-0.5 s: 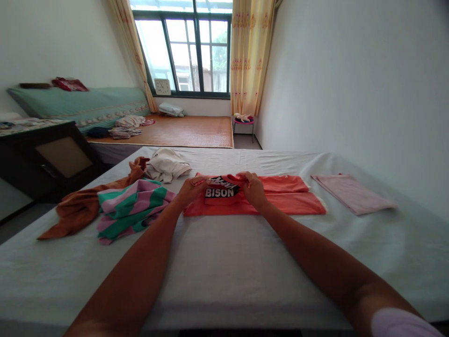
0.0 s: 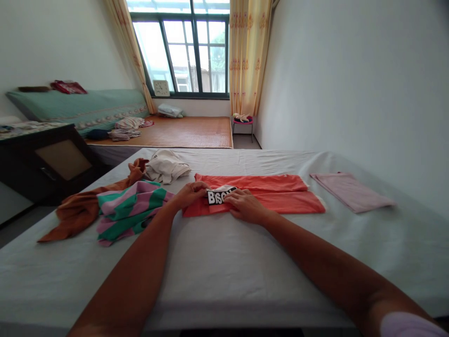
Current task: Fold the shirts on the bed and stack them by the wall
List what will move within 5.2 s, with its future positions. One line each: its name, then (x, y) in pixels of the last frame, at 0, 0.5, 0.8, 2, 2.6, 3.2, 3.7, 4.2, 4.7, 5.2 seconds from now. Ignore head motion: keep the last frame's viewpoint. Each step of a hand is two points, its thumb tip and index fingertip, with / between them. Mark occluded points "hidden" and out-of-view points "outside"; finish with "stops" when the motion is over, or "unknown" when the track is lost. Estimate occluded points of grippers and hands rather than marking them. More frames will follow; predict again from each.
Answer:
coral red printed T-shirt: (254, 195) (252, 195) (252, 195) (255, 195) (252, 196) (246, 198) (233, 198) (232, 198) (210, 198) (201, 196)
left hand: (210, 193)/(211, 193) (211, 185)/(209, 190) (210, 184)/(210, 188) (228, 202)/(230, 190) (228, 202)/(230, 190) (227, 203)/(230, 191) (227, 203)/(230, 192) (225, 204)/(232, 194) (208, 180)/(214, 182) (199, 184)/(197, 168)
right hand: (230, 212)/(223, 205) (227, 205)/(226, 190) (236, 190)/(232, 189) (239, 194)/(238, 184) (299, 181)/(304, 178) unknown

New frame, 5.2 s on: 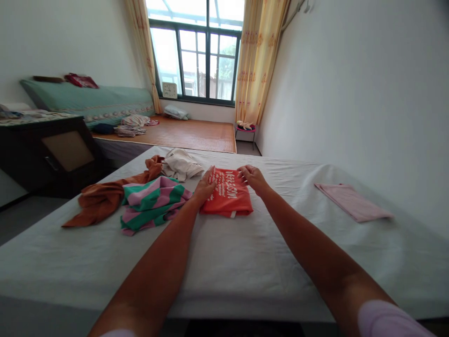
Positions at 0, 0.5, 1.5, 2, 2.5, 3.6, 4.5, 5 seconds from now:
coral red printed T-shirt: (227, 192) (227, 193) (232, 192) (315, 183) (357, 196) (364, 200) stops
green and pink striped T-shirt: (153, 203) (153, 203) (153, 203) (153, 203) (153, 203) (218, 177) (259, 191) (266, 183)
left hand: (216, 183)/(215, 168) (223, 190)/(224, 184) (218, 182)/(220, 181) (220, 186)/(219, 184) (220, 188)/(219, 185) (220, 158)/(218, 159) (238, 215)/(240, 201) (220, 166)/(217, 168)
right hand: (239, 168)/(237, 172) (222, 197)/(222, 187) (242, 194)/(245, 185) (324, 184)/(323, 175) (349, 191)/(348, 186) (272, 198)/(265, 198) (289, 210)/(280, 197) (325, 171)/(318, 172)

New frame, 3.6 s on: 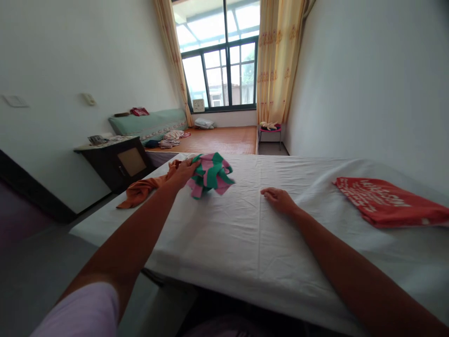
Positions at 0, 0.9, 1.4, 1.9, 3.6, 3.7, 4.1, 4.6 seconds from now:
green and pink striped T-shirt: (211, 174) (255, 188) (251, 179) (249, 185) (268, 181) (268, 181) (269, 181) (270, 176)
left hand: (208, 158)/(209, 159) (228, 208)/(233, 196) (208, 164)/(207, 166) unknown
right hand: (266, 195)/(261, 195) (285, 208)/(278, 194) (312, 165)/(309, 166) (303, 153)/(312, 145) (310, 184)/(311, 185) stops

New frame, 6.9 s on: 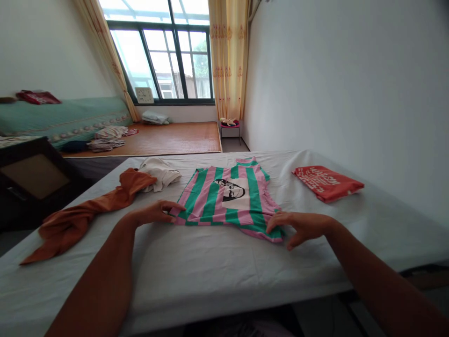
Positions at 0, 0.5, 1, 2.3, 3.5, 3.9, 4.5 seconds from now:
green and pink striped T-shirt: (228, 198) (229, 201) (227, 203) (228, 205) (231, 197) (227, 184) (233, 191)
left hand: (176, 222)/(183, 212) (170, 231)/(172, 230) (188, 205)/(190, 205) (193, 166)/(195, 161) (177, 223)/(180, 224) unknown
right hand: (286, 249)/(270, 236) (282, 232)/(283, 240) (249, 211)/(247, 212) (249, 195)/(247, 199) (276, 223)/(271, 224) (262, 175)/(263, 181) (277, 198)/(274, 198)

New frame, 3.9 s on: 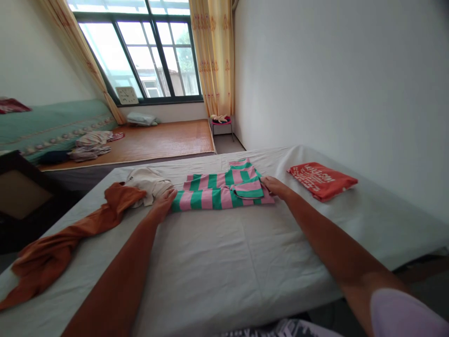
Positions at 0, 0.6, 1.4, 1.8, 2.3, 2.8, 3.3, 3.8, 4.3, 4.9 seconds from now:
green and pink striped T-shirt: (223, 191) (229, 199) (224, 201) (225, 202) (226, 202) (227, 202) (226, 200) (228, 203) (221, 201) (223, 202)
right hand: (258, 179)/(259, 184) (275, 204)/(272, 203) (257, 214)/(252, 214) (253, 206)/(251, 207) (256, 200)/(251, 197) (264, 199)/(259, 191) (264, 199)/(260, 195) (271, 187)/(266, 181) (249, 206)/(245, 195) (250, 206)/(246, 194)

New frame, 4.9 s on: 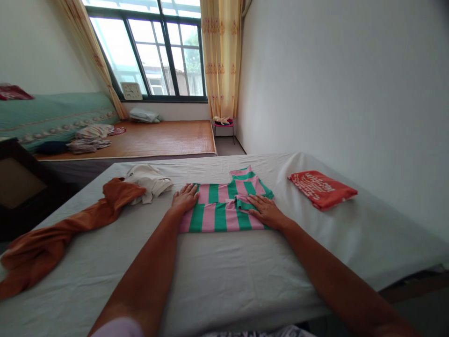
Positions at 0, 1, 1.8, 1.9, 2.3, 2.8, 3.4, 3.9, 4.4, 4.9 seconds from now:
green and pink striped T-shirt: (223, 205) (226, 205) (224, 212) (223, 212) (225, 212) (226, 212) (224, 211) (224, 212) (223, 212) (231, 211)
left hand: (198, 193)/(198, 186) (189, 182)/(192, 181) (179, 208)/(184, 211) (178, 209)/(184, 212) (180, 211)/(188, 210) (182, 205)/(190, 207) (188, 207)/(195, 207) (190, 207)/(191, 198) (187, 206)/(183, 197) (189, 204)/(190, 195)
right hand: (250, 211)/(246, 198) (247, 171)/(247, 171) (268, 217)/(262, 218) (269, 224)/(261, 221) (266, 200)/(264, 201) (260, 199)/(257, 194) (241, 204)/(236, 202) (247, 215)/(239, 206) (257, 200)/(251, 198) (276, 187)/(269, 189)

